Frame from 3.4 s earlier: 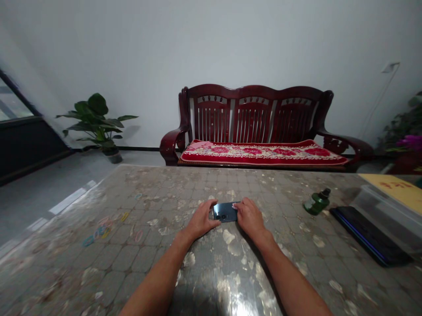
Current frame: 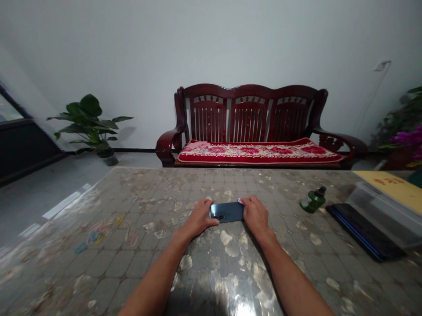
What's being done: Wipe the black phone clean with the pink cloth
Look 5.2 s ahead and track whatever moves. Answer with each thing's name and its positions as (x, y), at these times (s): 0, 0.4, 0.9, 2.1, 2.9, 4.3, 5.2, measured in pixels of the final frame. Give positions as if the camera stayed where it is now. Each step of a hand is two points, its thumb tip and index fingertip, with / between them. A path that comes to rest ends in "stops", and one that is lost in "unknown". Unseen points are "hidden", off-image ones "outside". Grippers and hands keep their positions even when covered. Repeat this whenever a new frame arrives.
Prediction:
small pink cloth: (241, 201) (241, 200) (245, 197) (242, 198) (240, 204) (244, 202) (267, 213)

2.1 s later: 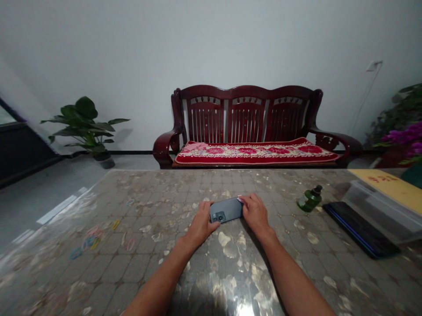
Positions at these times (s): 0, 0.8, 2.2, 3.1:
small pink cloth: (240, 198) (237, 205) (241, 202) (264, 212)
right hand: (245, 203)/(238, 199) (241, 208)/(235, 206) (244, 206)/(237, 203) (242, 211)/(231, 204)

